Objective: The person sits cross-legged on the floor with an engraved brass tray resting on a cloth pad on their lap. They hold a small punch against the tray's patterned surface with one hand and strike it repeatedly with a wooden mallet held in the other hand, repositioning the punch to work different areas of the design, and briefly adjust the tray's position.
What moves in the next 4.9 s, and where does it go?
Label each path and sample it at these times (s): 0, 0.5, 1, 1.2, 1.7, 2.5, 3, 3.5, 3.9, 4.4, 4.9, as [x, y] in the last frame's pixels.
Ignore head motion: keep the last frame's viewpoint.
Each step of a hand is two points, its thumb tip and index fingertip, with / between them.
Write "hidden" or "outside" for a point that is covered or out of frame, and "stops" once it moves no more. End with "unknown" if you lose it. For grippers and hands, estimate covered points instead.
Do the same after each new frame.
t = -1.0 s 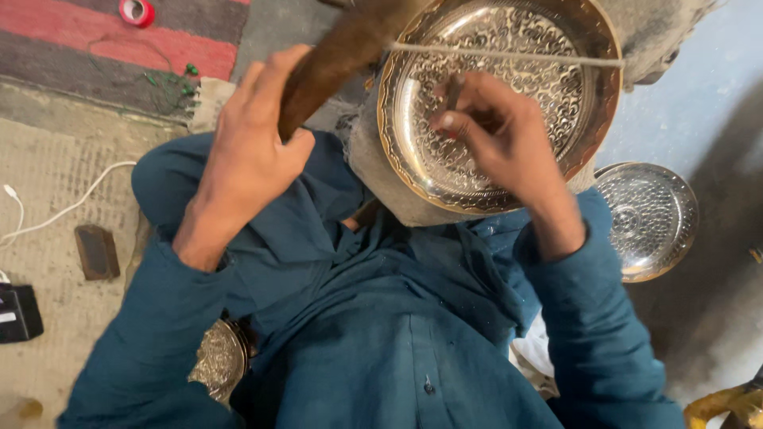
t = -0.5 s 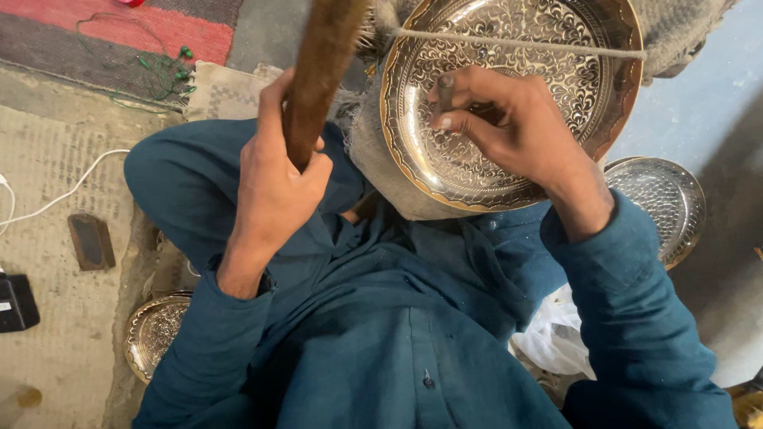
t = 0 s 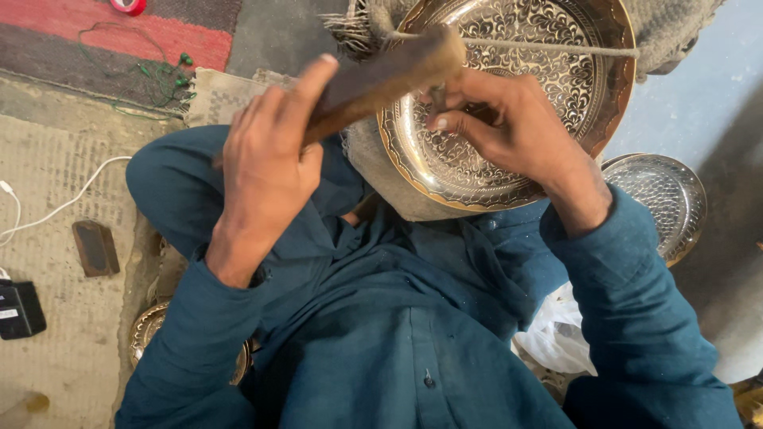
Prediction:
wooden stick mallet: [352, 95] [326, 62] [344, 94] [287, 99] [300, 306] [316, 291] [316, 291] [316, 291] [318, 289] [269, 221] [305, 86]
small metal punch: [438, 100] [436, 96] [436, 99] [532, 54] [668, 75] [671, 71] [681, 64] [645, 130] [473, 66] [425, 71] [428, 76]
left hand: [313, 142]/[326, 64] [315, 131]/[319, 56] [305, 129]/[322, 56] [280, 165]/[268, 107] [296, 276]/[299, 254] [420, 180]/[394, 182] [391, 123]/[379, 109] [359, 162]/[348, 157] [314, 313]/[311, 279] [276, 276]/[283, 238] [285, 144]/[276, 73]
right hand: [438, 121]/[432, 100] [437, 123]/[436, 106] [439, 123]/[434, 98] [515, 74]/[535, 74] [645, 89]/[646, 75] [633, 64]/[638, 54] [660, 65]/[668, 56] [624, 133]/[633, 135] [461, 98]/[466, 72] [417, 99]/[418, 74] [418, 104]/[419, 85]

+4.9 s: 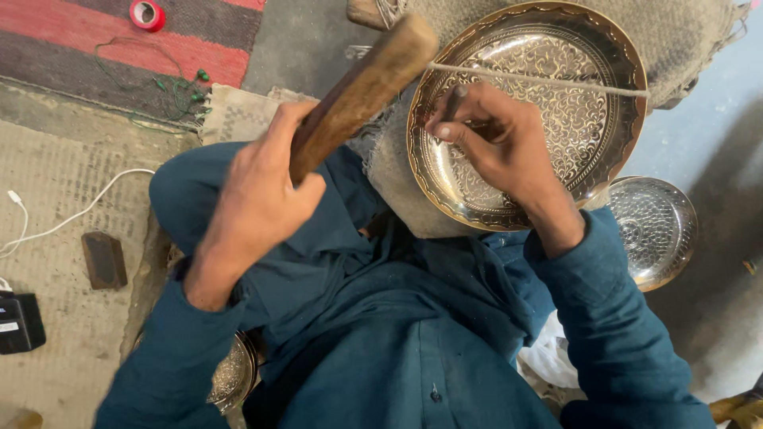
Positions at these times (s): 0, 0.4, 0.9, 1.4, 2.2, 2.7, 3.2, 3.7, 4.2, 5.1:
wooden stick mallet: [340, 116] [352, 105] [369, 78] [342, 100] [344, 58] [348, 99] [359, 92] [378, 54] [357, 76] [378, 58]
left hand: [315, 167]/[312, 102] [322, 136]/[349, 48] [312, 117]/[347, 44] [321, 117]/[353, 38] [314, 108]/[356, 47] [302, 115]/[335, 48] [331, 154]/[342, 73] [334, 109]/[363, 17] [323, 97]/[374, 27] [326, 102]/[369, 31]
right hand: [440, 132]/[442, 115] [442, 131]/[441, 109] [443, 128]/[441, 105] [445, 128]/[439, 109] [443, 134]/[437, 109] [440, 132]/[439, 112] [448, 132]/[455, 110] [446, 129]/[459, 109] [447, 130]/[457, 103] [449, 133]/[453, 116]

